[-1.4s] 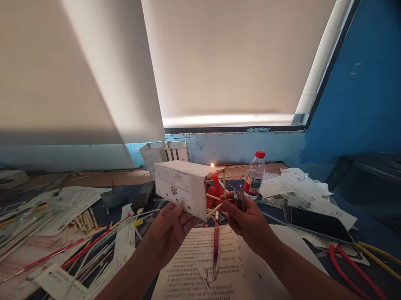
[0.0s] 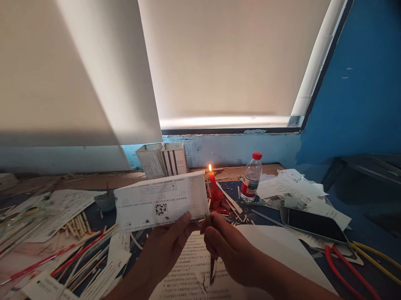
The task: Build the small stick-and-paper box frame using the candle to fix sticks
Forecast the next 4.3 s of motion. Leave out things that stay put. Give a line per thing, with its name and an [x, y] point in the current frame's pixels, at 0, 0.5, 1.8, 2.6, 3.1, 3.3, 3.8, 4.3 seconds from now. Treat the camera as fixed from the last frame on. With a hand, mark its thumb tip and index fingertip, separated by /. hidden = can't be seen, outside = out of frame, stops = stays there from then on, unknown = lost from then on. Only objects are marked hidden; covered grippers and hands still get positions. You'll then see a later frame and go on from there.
left hand: [198, 214]/[195, 220] [203, 216]/[194, 219] [199, 218]/[191, 221] [200, 227]/[195, 221] [196, 232]/[192, 220] [195, 221]/[200, 221] [194, 221]/[200, 230] [196, 229]/[200, 222]

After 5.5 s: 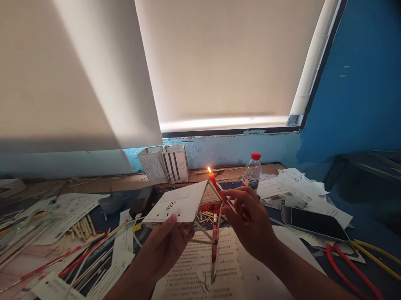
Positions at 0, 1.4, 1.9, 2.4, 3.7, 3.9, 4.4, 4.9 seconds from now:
stick-and-paper box frame: [183, 210] [203, 236] [203, 252] [200, 256] [192, 273] stops
pink-handled thread snips: [228, 202] hidden [224, 198] [239, 209] [209, 224] [210, 224] [204, 224] [198, 227]
left hand: [177, 216]/[180, 219] [192, 238]/[211, 228] [181, 229]/[188, 213] [181, 226]/[185, 212] [183, 231]/[190, 230] stops
right hand: [225, 209]/[223, 196] [217, 230]/[214, 223] [238, 202]/[221, 187] [232, 219]/[219, 205] [210, 238]/[203, 235] [210, 238]/[208, 241] [207, 237]/[203, 238] [201, 240]/[197, 238]

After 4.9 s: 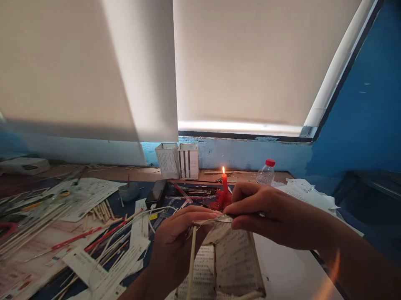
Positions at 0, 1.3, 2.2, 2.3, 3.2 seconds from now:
stick-and-paper box frame: [222, 260] [219, 253] [208, 232] [211, 234] [204, 226]
pink-handled thread snips: [227, 219] [221, 189] [238, 188] [239, 188] [240, 196]
left hand: [211, 222]/[218, 220] [206, 217]/[211, 201] [203, 206]/[201, 189] [204, 203]/[204, 189] [199, 206]/[201, 188]
right hand: [232, 229]/[224, 229] [223, 196]/[217, 204] [232, 195]/[232, 205] [235, 192]/[231, 201] [234, 210]/[229, 208]

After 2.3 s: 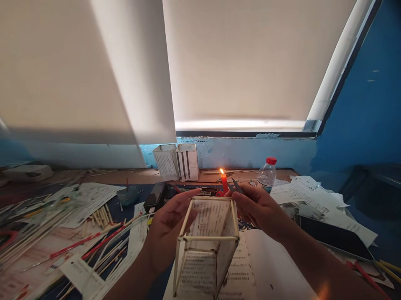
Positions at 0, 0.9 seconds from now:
stick-and-paper box frame: [207, 242] [201, 232]
pink-handled thread snips: [237, 189] [238, 198]
right hand: [233, 194]/[229, 204] [232, 213]/[227, 211]

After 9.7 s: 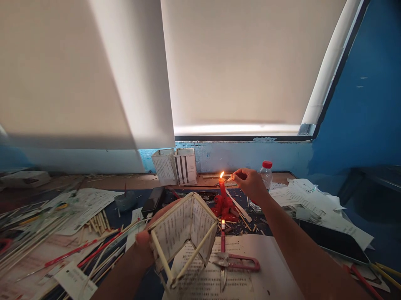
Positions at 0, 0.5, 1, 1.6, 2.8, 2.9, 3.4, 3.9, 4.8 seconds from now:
stick-and-paper box frame: hidden [198, 244] [207, 251] [204, 249] stops
short translucent glue stick: [229, 178] [226, 176] [224, 194] [226, 195] [220, 196] [220, 197] [224, 202] [228, 207] [235, 216]
right hand: [232, 176]/[232, 178] [230, 168]/[231, 175] [227, 179]/[228, 188] [226, 181]/[227, 189] [221, 187]/[223, 194] [221, 189]/[223, 195] [224, 195]/[227, 200] [227, 200]/[232, 206] [231, 210]/[240, 216]

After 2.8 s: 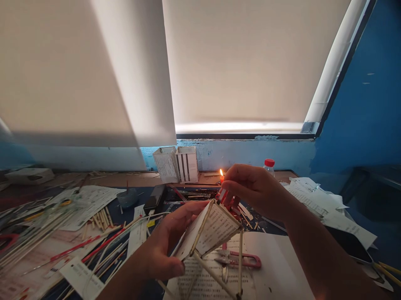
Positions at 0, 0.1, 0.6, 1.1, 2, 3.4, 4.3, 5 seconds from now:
short translucent glue stick: [222, 194] [222, 195] [227, 200] [231, 205] [238, 214] hidden hidden hidden
left hand: [177, 277]/[214, 207] [176, 277]/[214, 207] [178, 276]/[214, 207] [178, 274]/[213, 208] [180, 272]/[212, 209] [181, 271]/[206, 201] [183, 272]/[208, 202] [184, 271]/[209, 201]
right hand: [223, 185]/[225, 192] [223, 187]/[226, 193] [226, 193]/[229, 198] [229, 198]/[235, 204] [234, 208]/[243, 214] [225, 212]/[230, 215] [219, 210]/[223, 212] [216, 209]/[221, 208]

